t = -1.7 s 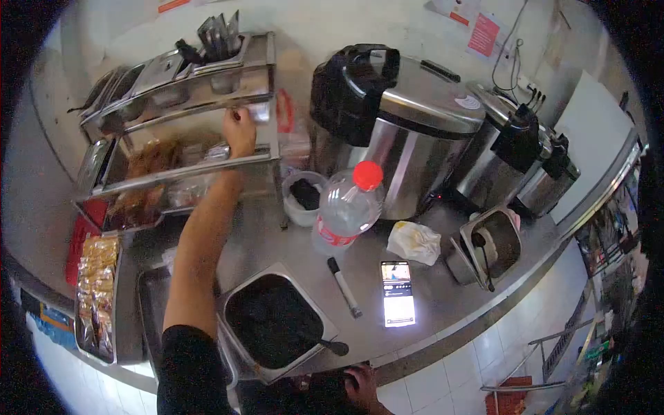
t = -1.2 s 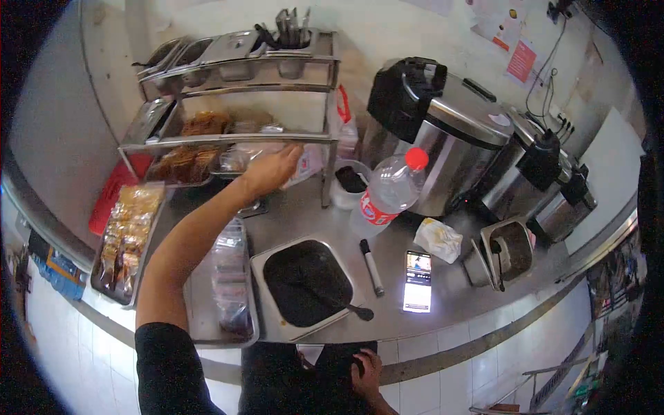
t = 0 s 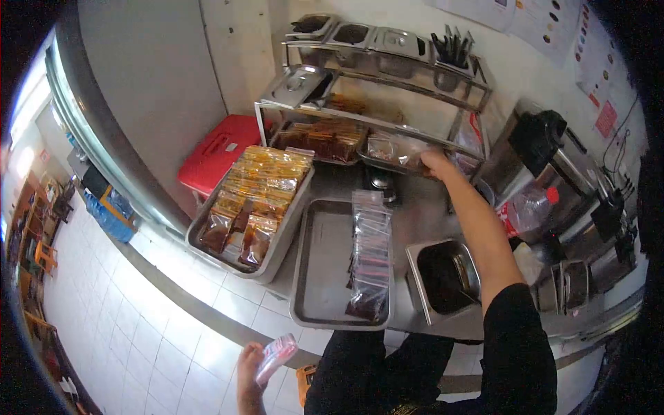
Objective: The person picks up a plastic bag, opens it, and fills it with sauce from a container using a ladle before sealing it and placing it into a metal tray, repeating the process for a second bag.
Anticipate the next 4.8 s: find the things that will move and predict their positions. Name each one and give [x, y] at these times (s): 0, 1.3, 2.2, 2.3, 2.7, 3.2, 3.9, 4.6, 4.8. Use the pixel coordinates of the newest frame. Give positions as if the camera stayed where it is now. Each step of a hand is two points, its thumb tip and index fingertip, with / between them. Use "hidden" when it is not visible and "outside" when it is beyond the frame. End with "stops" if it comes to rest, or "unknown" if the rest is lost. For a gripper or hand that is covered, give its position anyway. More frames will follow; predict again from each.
thick stack of empty zip bags: [276, 358] [280, 348] [273, 356] [274, 356] [276, 356] [270, 369] [375, 385] [363, 368] [372, 363]
left hand: [260, 353]/[261, 349] [263, 340]/[264, 337] [255, 353]/[256, 349] [256, 353]/[257, 350] [255, 350]/[258, 344] [278, 355]/[281, 347] [375, 380]/[376, 363] [354, 354]/[350, 348] [364, 364]/[363, 359]
right hand: [415, 151]/[412, 153] [415, 142]/[419, 144] [339, 166]/[341, 166] [337, 167]/[339, 167] [341, 160]/[342, 158] [432, 188]/[436, 186] [401, 374]/[399, 373] [362, 373]/[364, 361] [375, 361]/[375, 357]

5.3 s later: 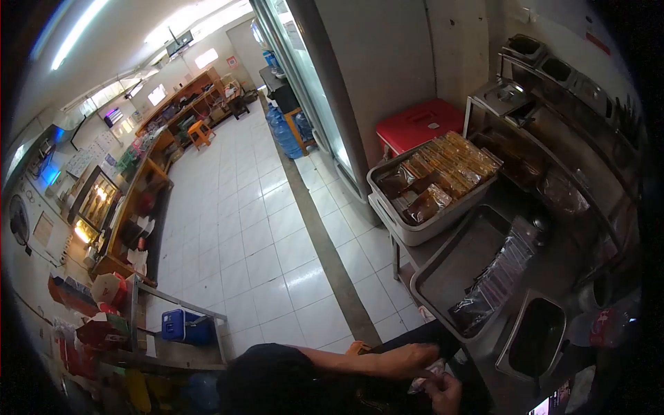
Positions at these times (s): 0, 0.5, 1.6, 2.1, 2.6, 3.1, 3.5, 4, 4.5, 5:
thick stack of empty zip bags: [428, 376] [416, 383] [422, 380] [416, 377] [405, 384] [413, 375] [422, 375] [356, 363] [571, 241] [556, 278]
small bundle of empty zip bags: hidden hidden hidden hidden hidden hidden hidden [432, 397] [424, 396] [453, 397]
left hand: [435, 370]/[434, 362] [424, 371]/[420, 376] [407, 383]/[434, 358] [401, 383]/[426, 360] [395, 380]/[413, 367] [398, 376]/[415, 359] [397, 378]/[418, 356] [361, 379]/[398, 367] [576, 271]/[606, 236] [451, 407]/[455, 386]
right hand: [428, 381]/[425, 384] [426, 381]/[425, 383] [425, 382]/[439, 370] [419, 380]/[429, 372] [413, 382]/[421, 379] [420, 373]/[422, 370] [418, 375]/[418, 369] [439, 397]/[437, 392] [428, 403]/[433, 392] [449, 401]/[459, 392]

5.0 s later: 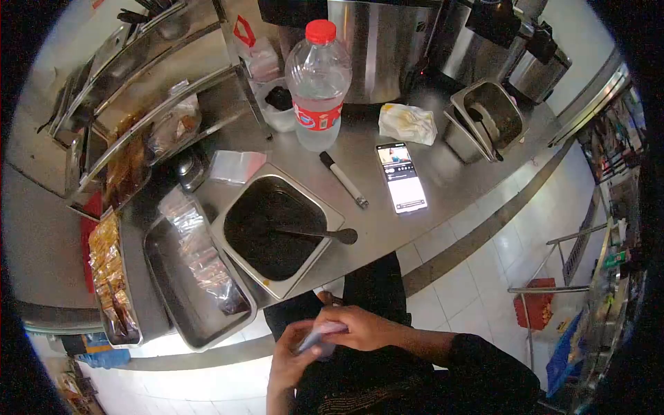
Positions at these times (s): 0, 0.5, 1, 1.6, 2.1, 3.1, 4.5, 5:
small bundle of empty zip bags: [321, 336] [310, 318] [298, 316] [294, 330] [296, 341] [283, 338] [289, 333] [286, 340]
clear zip bag: hidden hidden hidden hidden [319, 333] [308, 329] [320, 316] [319, 342]
left hand: [326, 348]/[310, 327] [313, 324]/[300, 310] [293, 319]/[288, 305] [303, 322]/[297, 323] [311, 339]/[301, 330] [305, 328]/[304, 329] [303, 321]/[299, 319] [305, 332]/[304, 335]
right hand: [324, 341]/[318, 326] [315, 323]/[312, 306] [307, 316]/[303, 301] [311, 333]/[313, 329] [327, 333]/[329, 328] [310, 334]/[318, 328] [320, 328]/[324, 308] [320, 328]/[316, 310]

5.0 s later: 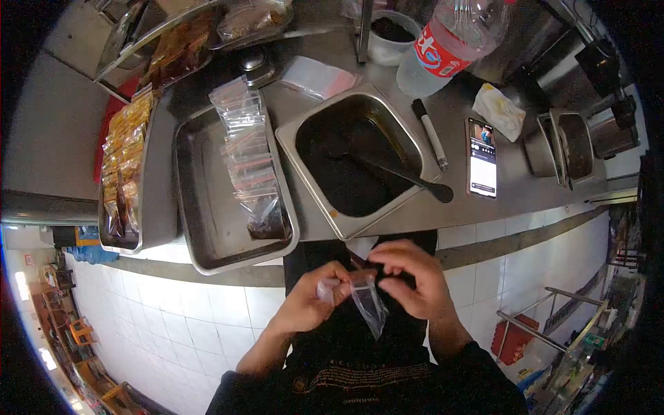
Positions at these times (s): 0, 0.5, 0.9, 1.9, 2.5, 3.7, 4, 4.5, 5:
small bundle of empty zip bags: [326, 289] [322, 289] [298, 298] [328, 307] [299, 306] [224, 256] [240, 243] [282, 199] [311, 177]
clear zip bag: [367, 302] [346, 317] [350, 269] [343, 292] [329, 293] [276, 220] [286, 205] [329, 170] [350, 159]
black ladle: [402, 174] [402, 174] [402, 174] [402, 174] [402, 174] [417, 194] [419, 193] [432, 191] [462, 155]
left hand: [352, 286]/[348, 289] [343, 286]/[351, 286] [327, 296]/[321, 293] [350, 309]/[350, 268] [345, 311]/[329, 266] [313, 274]/[205, 154] [330, 250]/[223, 142] [364, 203]/[279, 119] [370, 180]/[310, 115]
right hand: [376, 286]/[379, 264] [364, 291]/[365, 288] [368, 267]/[373, 263] [363, 318]/[348, 301] [430, 247]/[447, 223] [472, 212]/[459, 211] [465, 213]/[447, 204] [475, 215]/[455, 205] [538, 224]/[511, 200]

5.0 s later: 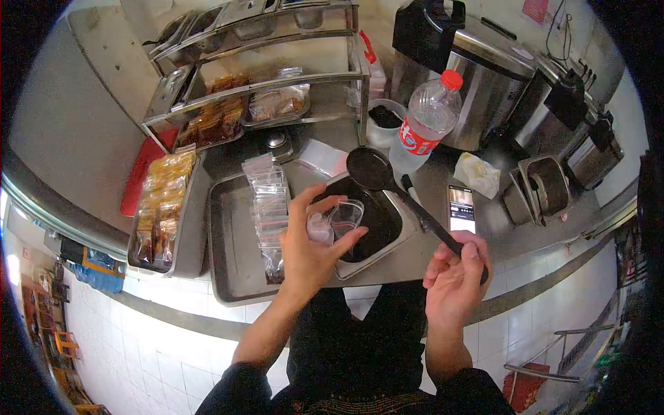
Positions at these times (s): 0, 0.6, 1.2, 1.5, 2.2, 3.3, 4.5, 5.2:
small bundle of empty zip bags: [320, 228] [315, 220] [315, 215] [316, 213] [311, 230] [340, 296] [319, 316] [221, 279]
clear zip bag: [345, 217] [340, 213] [343, 207] [343, 205] [346, 219] [403, 292] [376, 301] [246, 250]
black ladle: [417, 210] [400, 224] [401, 226] [403, 225] [406, 220] [390, 231] stops
left hand: [359, 232]/[321, 188] [355, 226]/[315, 187] [358, 220]/[319, 178] [361, 219]/[320, 177] [360, 238]/[314, 188] [378, 301]/[356, 258] [354, 318]/[325, 278] [242, 268]/[228, 245]
right hand: [476, 245]/[455, 234] [452, 267]/[435, 249] [440, 277]/[433, 262] [442, 276]/[434, 259] [458, 241]/[436, 232] [404, 303]/[413, 291] [368, 320]/[373, 303] [359, 334]/[361, 327]

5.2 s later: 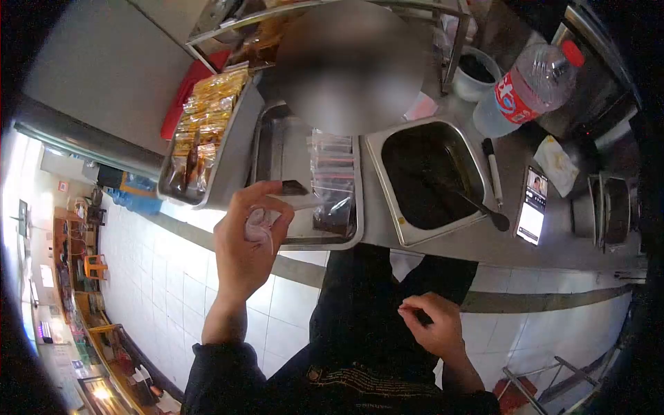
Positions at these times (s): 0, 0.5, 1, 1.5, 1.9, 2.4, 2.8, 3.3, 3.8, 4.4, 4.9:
small bundle of empty zip bags: [258, 226] [287, 204] [377, 287] [388, 284] [384, 281] [390, 279] [384, 282] [389, 287] [367, 297] [363, 292] [384, 299]
clear zip bag: [297, 195] [331, 215] [369, 215] stops
clear zip bag: hidden hidden hidden hidden hidden [405, 299] [425, 281] [426, 266] [408, 286] [399, 275] [422, 279]
left hand: [287, 215]/[274, 185] [308, 197]/[296, 173] [397, 284]/[388, 281] [406, 289]/[401, 277] [407, 281]/[397, 274] [410, 288]/[405, 282] [411, 289]/[405, 283] [409, 288]/[401, 284] [391, 296]/[388, 294] [377, 284]/[380, 277] [407, 286]/[405, 281]
right hand: [402, 311]/[407, 304] [404, 308]/[408, 300] [382, 310]/[389, 302] [415, 300]/[417, 293] [400, 306]/[407, 293] [424, 291]/[427, 295] [437, 297]/[443, 274] [427, 296]/[431, 294] [394, 307]/[403, 304] [407, 291]/[413, 294] [426, 293]/[441, 287]

